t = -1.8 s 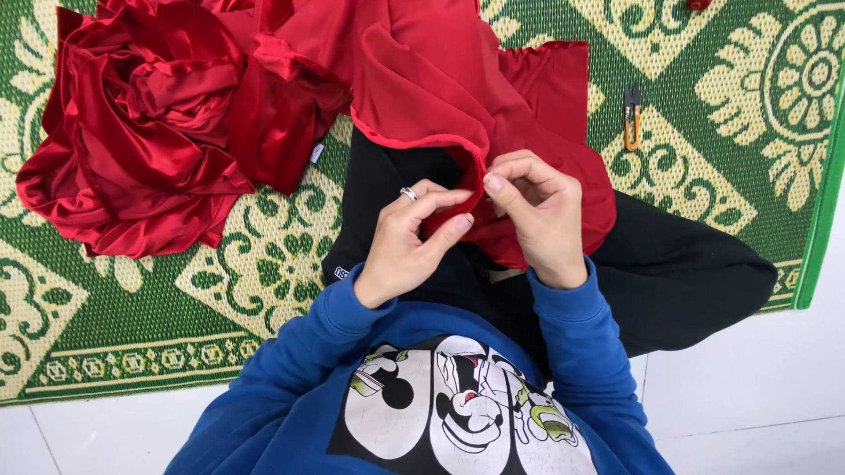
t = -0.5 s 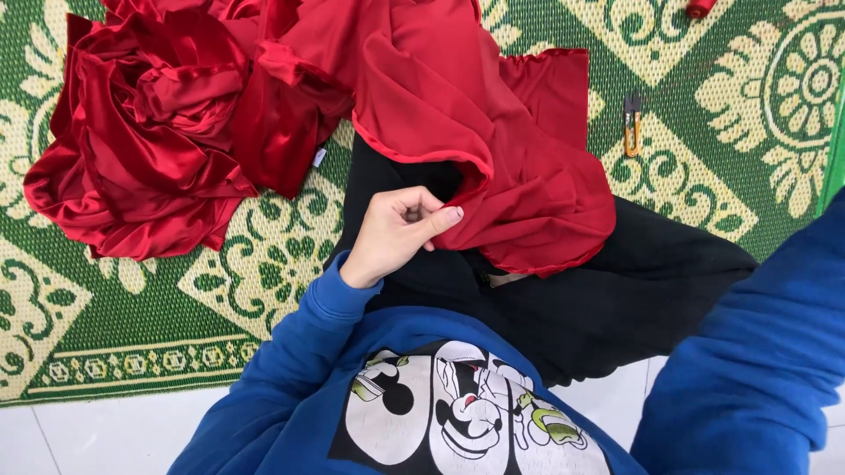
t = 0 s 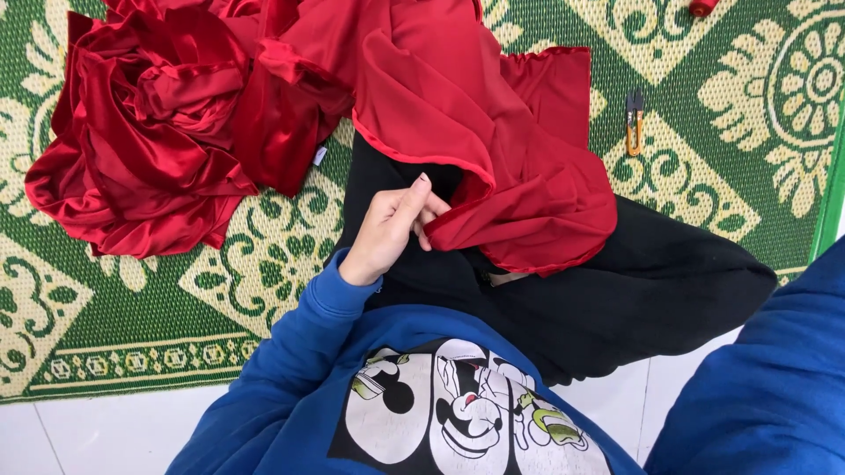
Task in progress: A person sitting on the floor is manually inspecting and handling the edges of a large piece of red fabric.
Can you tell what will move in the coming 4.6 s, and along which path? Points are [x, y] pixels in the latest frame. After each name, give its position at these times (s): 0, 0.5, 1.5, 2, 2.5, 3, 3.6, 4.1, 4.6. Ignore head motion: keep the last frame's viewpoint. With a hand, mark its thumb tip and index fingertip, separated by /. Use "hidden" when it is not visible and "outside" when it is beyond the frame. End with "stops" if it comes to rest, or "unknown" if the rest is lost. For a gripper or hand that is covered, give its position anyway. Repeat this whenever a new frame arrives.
left hand: [421, 181]/[449, 214] [455, 219]/[457, 223] [436, 220]/[420, 185] [456, 249]/[448, 204] [458, 248]/[455, 211] [457, 248]/[453, 208] [459, 250]/[454, 207] [458, 254]/[454, 215] [461, 255]/[459, 213]

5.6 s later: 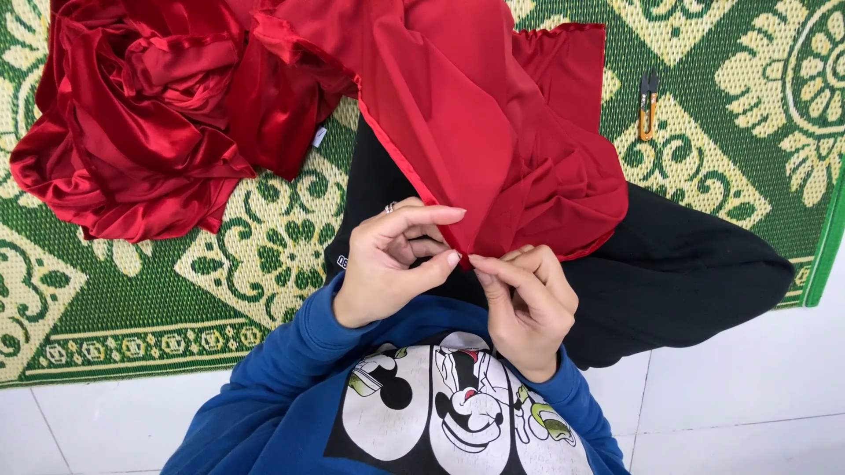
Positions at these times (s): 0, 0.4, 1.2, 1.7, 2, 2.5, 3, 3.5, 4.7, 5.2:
left hand: [457, 256]/[457, 213] [456, 256]/[454, 216] [458, 259]/[457, 217] [460, 261]/[459, 218] [460, 259]/[456, 222] [460, 255]/[457, 208] [452, 246]/[450, 206] [453, 253]/[453, 210] [448, 246]/[442, 206] [445, 243]/[438, 204]
right hand: [484, 260]/[476, 257] [470, 265]/[475, 259] [477, 263]/[477, 260] [471, 266]/[478, 263] [472, 264]/[479, 262] [475, 259]/[481, 257] [481, 254]/[477, 254] [478, 257]/[475, 259] [468, 254]/[473, 252] [479, 244]/[471, 246]

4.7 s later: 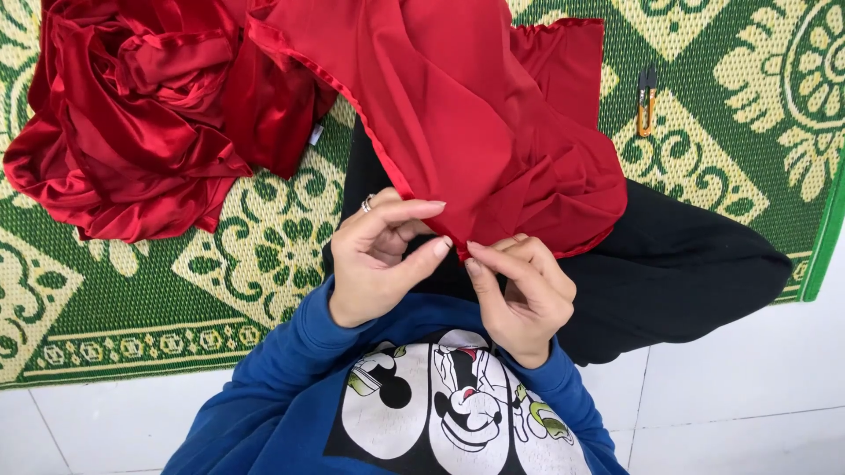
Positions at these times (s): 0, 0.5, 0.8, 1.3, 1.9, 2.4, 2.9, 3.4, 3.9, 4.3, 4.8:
left hand: [447, 245]/[440, 204] [443, 242]/[436, 203] [446, 245]/[437, 202] [443, 245]/[431, 202] [444, 250]/[438, 206] [447, 250]/[441, 208] [444, 248]/[436, 208] [446, 249]/[441, 214] [455, 245]/[454, 208] [456, 231]/[454, 207] [463, 226]/[463, 207]
right hand: [466, 253]/[472, 251] [477, 243]/[470, 245] [472, 248]/[468, 251] [479, 242]/[471, 246] [475, 245]/[471, 252] [480, 243]/[474, 252] [475, 251]/[472, 254] [469, 248]/[469, 252] [459, 238]/[466, 248] [463, 228]/[472, 234] [465, 219]/[466, 225]

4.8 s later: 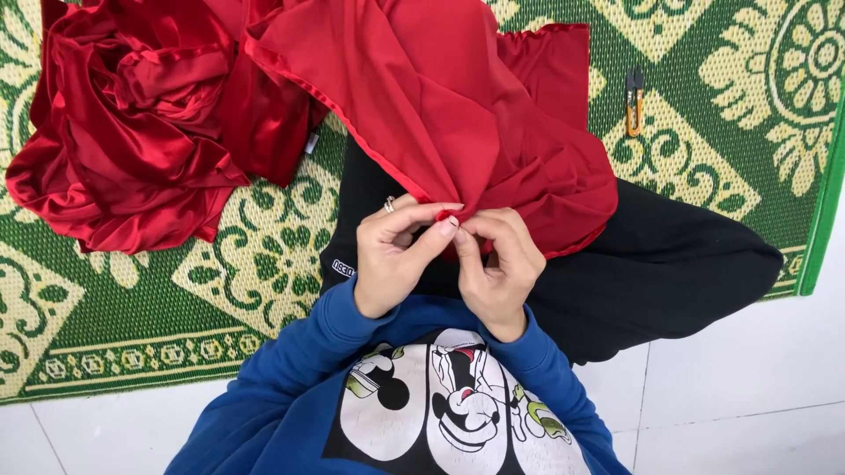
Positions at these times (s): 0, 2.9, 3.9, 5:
large red satin fabric: [453, 115] [445, 109] [494, 101] [463, 119]
left hand: [456, 228]/[455, 210] [454, 230]/[462, 224] outside [469, 243]/[461, 195]
right hand: [458, 221]/[458, 227] outside [664, 334]/[665, 332] [497, 252]/[498, 242]

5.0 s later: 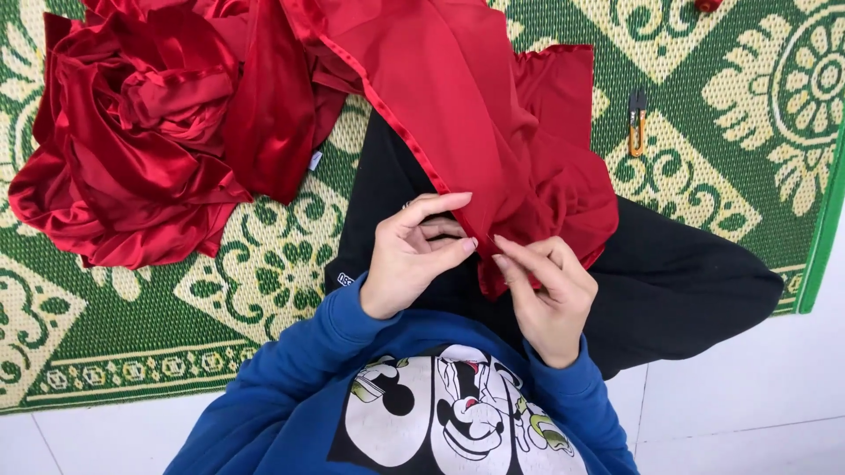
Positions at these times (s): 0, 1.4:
left hand: [473, 243]/[466, 196] [470, 256]/[472, 218]
right hand: [501, 253]/[503, 242] [495, 272]/[492, 253]

